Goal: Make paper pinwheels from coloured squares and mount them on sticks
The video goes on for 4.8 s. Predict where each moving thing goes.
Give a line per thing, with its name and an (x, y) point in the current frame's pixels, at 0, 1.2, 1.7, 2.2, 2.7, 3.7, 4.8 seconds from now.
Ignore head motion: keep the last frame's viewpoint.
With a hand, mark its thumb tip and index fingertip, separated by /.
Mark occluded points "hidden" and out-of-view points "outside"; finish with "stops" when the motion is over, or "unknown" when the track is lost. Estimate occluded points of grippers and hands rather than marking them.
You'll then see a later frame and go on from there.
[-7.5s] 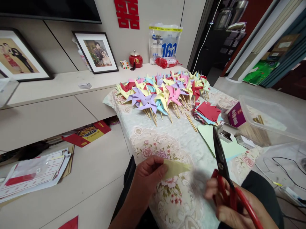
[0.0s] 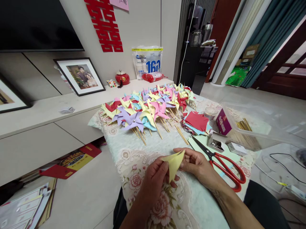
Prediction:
yellow paper square: (174, 163) (171, 163) (175, 166) (179, 160) (173, 157) (177, 165) (183, 160)
left hand: (169, 161)/(174, 167) (171, 159)/(172, 158) (172, 162)/(175, 161) (183, 174)/(164, 148) (173, 157)/(170, 152) (178, 164)/(175, 157) (183, 156)/(179, 151)
right hand: (178, 164)/(173, 153) (180, 162)/(173, 154) (177, 165)/(174, 149) (181, 161)/(177, 144) (179, 164)/(173, 146) (181, 161)/(177, 147) unknown

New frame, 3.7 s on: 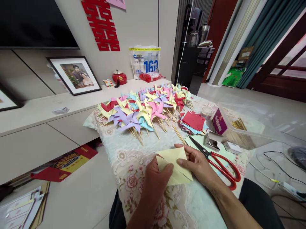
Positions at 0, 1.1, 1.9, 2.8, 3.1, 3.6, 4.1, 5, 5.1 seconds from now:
yellow paper square: (174, 165) (180, 160) (176, 156) (170, 155) (169, 154) (169, 154) (168, 154) (170, 158) (170, 159)
left hand: (175, 164)/(172, 157) (180, 156)/(176, 151) (178, 156)/(178, 152) (173, 153)/(172, 149) (172, 153)/(171, 150) (171, 155)/(171, 154) (170, 151)/(170, 148) (173, 156)/(174, 154) (173, 158)/(175, 156)

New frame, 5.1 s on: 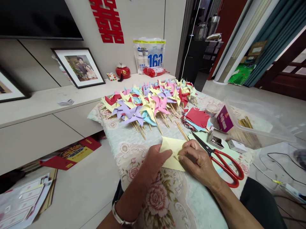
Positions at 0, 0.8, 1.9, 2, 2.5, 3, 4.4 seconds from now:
yellow paper square: (173, 153) (173, 155) (173, 160) (174, 160) (176, 161) (179, 152) (180, 153)
left hand: (176, 153)/(177, 151) (174, 160)/(177, 154) (170, 161)/(171, 152) (169, 163)/(171, 155) (177, 162)/(179, 155) (178, 141)/(175, 133) (182, 154)/(179, 151)
right hand: (181, 155)/(179, 159) (181, 153)/(181, 159) (184, 152)/(179, 135) (181, 157)/(177, 136) (179, 163)/(178, 133) (183, 154)/(187, 130) (185, 153)/(185, 135)

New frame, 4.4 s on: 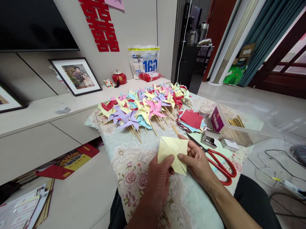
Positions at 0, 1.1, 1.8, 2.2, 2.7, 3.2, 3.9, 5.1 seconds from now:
yellow paper square: (173, 155) (179, 154) (175, 155) (174, 155) (159, 148) (163, 151) (167, 153) (168, 154)
left hand: (175, 155)/(173, 152) (177, 159)/(178, 155) (180, 156)/(177, 151) (179, 157)/(175, 149) (162, 148)/(162, 152) (166, 153)/(167, 151) (169, 158)/(170, 155) (171, 158)/(171, 154)
right hand: (178, 154)/(178, 136) (180, 150)/(184, 134) (179, 153)/(180, 135) (178, 154)/(178, 135) (181, 157)/(172, 155) (174, 163)/(170, 166) (175, 159)/(177, 166) (175, 158)/(177, 165)

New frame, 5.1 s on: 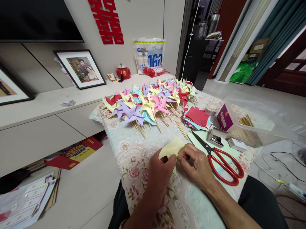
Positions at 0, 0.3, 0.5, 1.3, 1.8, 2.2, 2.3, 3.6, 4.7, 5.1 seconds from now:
yellow paper square: (173, 151) (172, 151) (173, 151) (179, 161) (183, 160) (185, 154) (185, 153) (168, 146) (174, 153) (174, 153)
left hand: (176, 155)/(175, 151) (175, 156)/(175, 151) (175, 155)/(176, 149) (173, 162)/(174, 160) (177, 162)/(176, 160) (181, 158)/(179, 153) (182, 159)/(178, 153) unknown
right hand: (180, 155)/(182, 162) (179, 155)/(182, 163) (187, 149)/(186, 139) (180, 162)/(180, 134) (180, 163)/(181, 133) (183, 155)/(189, 131) (184, 154)/(190, 130) (184, 160)/(176, 160) (182, 157)/(183, 164) (182, 156)/(183, 164)

